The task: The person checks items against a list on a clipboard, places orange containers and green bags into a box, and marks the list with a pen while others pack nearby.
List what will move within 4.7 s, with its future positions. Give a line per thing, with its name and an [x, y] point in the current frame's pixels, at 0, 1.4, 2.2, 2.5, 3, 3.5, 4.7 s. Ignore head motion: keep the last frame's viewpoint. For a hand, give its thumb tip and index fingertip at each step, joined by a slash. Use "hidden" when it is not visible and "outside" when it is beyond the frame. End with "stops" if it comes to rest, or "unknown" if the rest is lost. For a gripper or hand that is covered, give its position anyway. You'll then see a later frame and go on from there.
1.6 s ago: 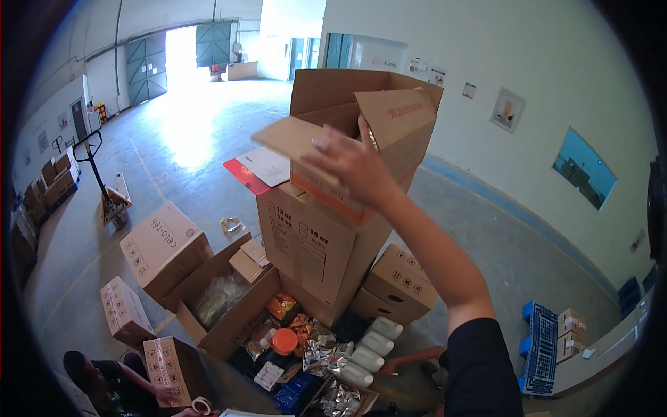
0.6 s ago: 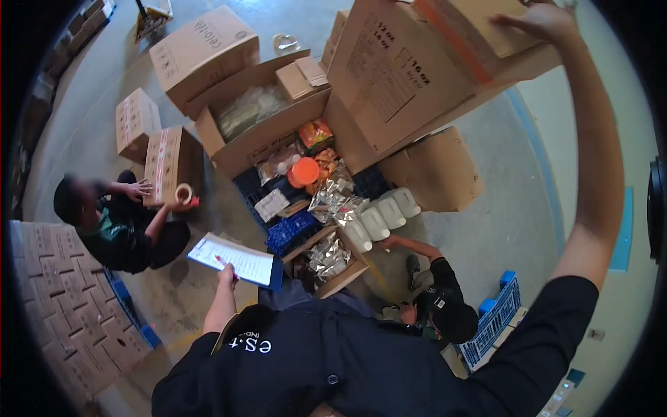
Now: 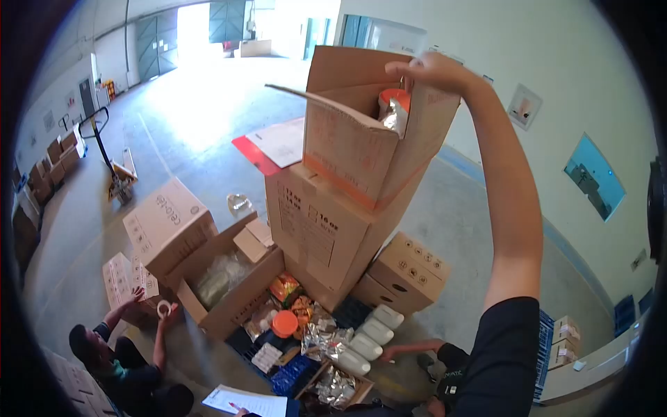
blue clipboard with checklist pages: [246, 403] [279, 414] [265, 361] [259, 358] [259, 405] [274, 414] outside
red pen: [237, 408] outside [259, 358] [251, 359] [253, 416] outside outside
orange lidded container: [285, 324] [285, 324] [294, 327] [289, 356] outside outside outside
left hand: [232, 365]/[236, 369] outside [255, 362]/[254, 362] [254, 364]/[253, 366] [258, 414]/[260, 416] outside outside
right hand: [398, 81]/[418, 84] [276, 334]/[285, 311] [297, 333]/[311, 315] [298, 368]/[297, 342] outside [279, 334]/[284, 314] outside

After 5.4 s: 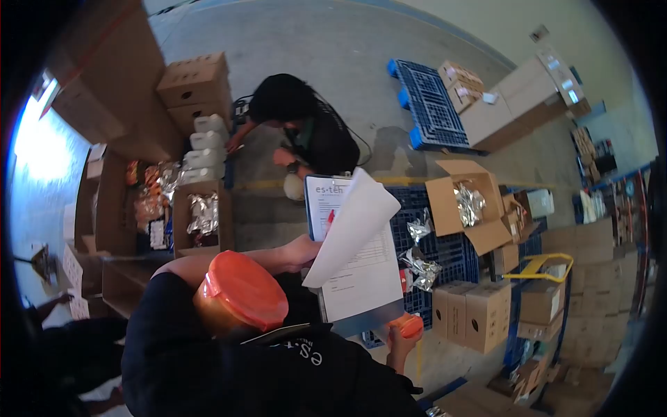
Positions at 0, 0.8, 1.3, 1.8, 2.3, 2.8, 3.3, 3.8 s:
blue clipboard with checklist pages: [354, 253] [404, 84] [382, 56] [344, 13] [263, 13] [234, 7] [210, 22] [178, 35]
red pen: [329, 220] [376, 80] [362, 64] [334, 24] [265, 23] [248, 3] [232, 13] [202, 23]
orange lidded container: [241, 297] [342, 124] [379, 102] [373, 46] [315, 25] outside outside [234, 4]
orange lidded container: [406, 327] [473, 158] [435, 85] [390, 39] [299, 14] [205, 25] [190, 55] [190, 50]
left hand: [335, 245]/[341, 240] [388, 82]/[386, 88] [369, 60]/[368, 63] [339, 19]/[336, 22] [265, 17]/[262, 24] [243, 3]/[237, 8] [227, 11]/[217, 23] [196, 22]/[188, 34]
right hand: [393, 326]/[418, 323] [471, 161]/[485, 163] [434, 72]/[436, 69] [394, 39]/[393, 30] [303, 14]/[294, 7] [217, 25]/[196, 28] [202, 51]/[187, 60] unknown

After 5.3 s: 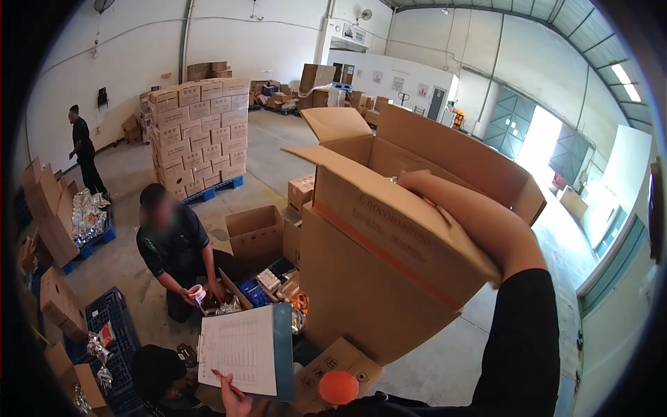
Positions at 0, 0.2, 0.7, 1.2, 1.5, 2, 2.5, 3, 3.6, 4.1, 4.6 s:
blue clipboard with checklist pages: [246, 351] [252, 353] [239, 359] [223, 377] [214, 387] [219, 397] [217, 399] [224, 385] [230, 358] [254, 339] [253, 336]
red pen: [228, 384] [231, 380] [219, 390] [207, 408] [199, 416] outside outside [202, 410] [208, 387] [231, 368] [229, 363]
orange lidded container: [338, 388] [338, 388] [338, 388] [338, 388] [338, 388] [338, 388] [338, 388] [333, 389] [454, 366] [404, 84] [393, 176]
bunch of silver foil bags: [394, 180] [389, 180] [381, 163] [429, 117] [374, 363] [336, 348] [343, 348] [352, 352] stops
left hand: [229, 378]/[232, 367] [234, 376]/[237, 364] [222, 384]/[224, 371] [208, 403]/[209, 388] [199, 411]/[200, 399] [194, 415]/[195, 404] outside/[196, 408] [203, 404]/[206, 392] [208, 380]/[213, 371] [233, 360]/[235, 369] [233, 357]/[235, 368]
right hand: [388, 200]/[408, 180] [380, 196]/[393, 194] [383, 151]/[388, 148] [480, 31]/[468, 35] [435, 322]/[416, 297] [340, 327]/[338, 316] [363, 370]/[358, 361] [344, 405]/[319, 373] [486, 398]/[497, 288] [383, 77]/[410, 50] [378, 177]/[370, 181]

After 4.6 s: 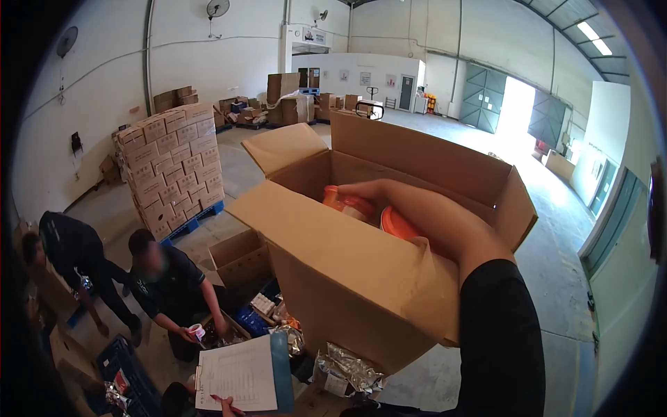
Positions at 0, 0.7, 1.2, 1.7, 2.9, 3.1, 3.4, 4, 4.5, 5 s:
blue clipboard with checklist pages: [245, 375] [254, 371] [273, 366] [288, 367] [303, 307] [346, 294] [339, 320] [349, 321] [346, 325] [349, 327]
red pen: [227, 404] [236, 398] [248, 389] [266, 383] [303, 295] [322, 290] [320, 313] [328, 313] [330, 317] [333, 320]
orange lidded container: hidden hidden outside outside [521, 385] [606, 345] [446, 118] [333, 173] [343, 188] [334, 191]
orange lidded container: [347, 202] [360, 216] stops
left hand: [230, 398]/[234, 408] [240, 395]/[242, 388] [250, 382]/[253, 382] [270, 377]/[268, 382] [280, 301]/[282, 281] [300, 293]/[301, 275] [312, 318]/[309, 306] [325, 318]/[320, 308] [322, 319]/[319, 311] unknown
right hand: [335, 202]/[330, 204] [311, 152]/[325, 159] outside outside [486, 368]/[487, 300] [524, 296]/[530, 203] [465, 141]/[481, 75] [333, 173]/[360, 145] [330, 184]/[346, 168] [326, 205]/[350, 183]

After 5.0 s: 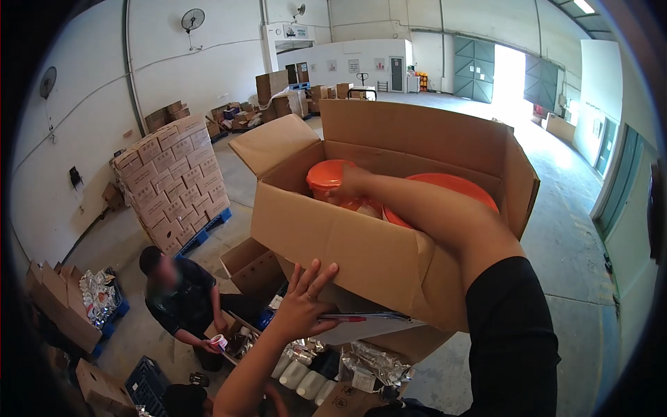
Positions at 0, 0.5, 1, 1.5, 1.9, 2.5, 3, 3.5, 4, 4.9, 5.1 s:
blue clipboard with checklist pages: [363, 325] [365, 327] [325, 387] outside outside outside outside outside outside outside outside
red pen: [346, 318] [350, 321] [301, 391] outside outside outside [437, 401] outside outside [342, 335] [356, 358]
open Chocomaltine cardboard box with orange stripe: [383, 220] [384, 218] [406, 213] stops
right hand: [325, 198]/[348, 171] [335, 192]/[345, 170] outside outside outside outside [430, 405]/[419, 390] outside outside [341, 340]/[336, 334] [356, 384]/[347, 379]

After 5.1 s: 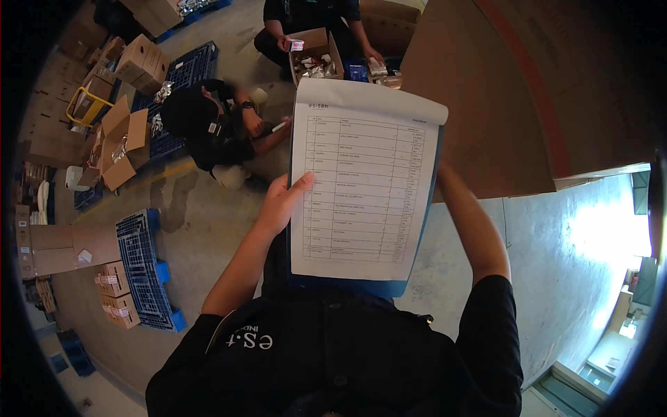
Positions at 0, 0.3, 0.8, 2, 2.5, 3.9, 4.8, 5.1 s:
blue clipboard with checklist pages: [362, 190] [362, 184] [308, 177] [302, 183] [304, 181] [332, 183] [328, 175] [325, 177]
red pen: [426, 99] [406, 148] [364, 241] [371, 243] [403, 220] [408, 203] [394, 238] [392, 236]
left hand: [308, 176]/[317, 175] [308, 168]/[319, 163] [262, 166]/[271, 165] [238, 173]/[264, 168] [224, 174]/[261, 163] [279, 176]/[289, 170] [279, 167]/[286, 164] [274, 169]/[283, 165]
right hand: [392, 126]/[389, 116] [389, 171]/[384, 162] [363, 248]/[366, 218] [370, 243]/[366, 237] [389, 238]/[389, 228] [406, 172]/[394, 167] [369, 211]/[379, 206] [371, 207]/[380, 204]

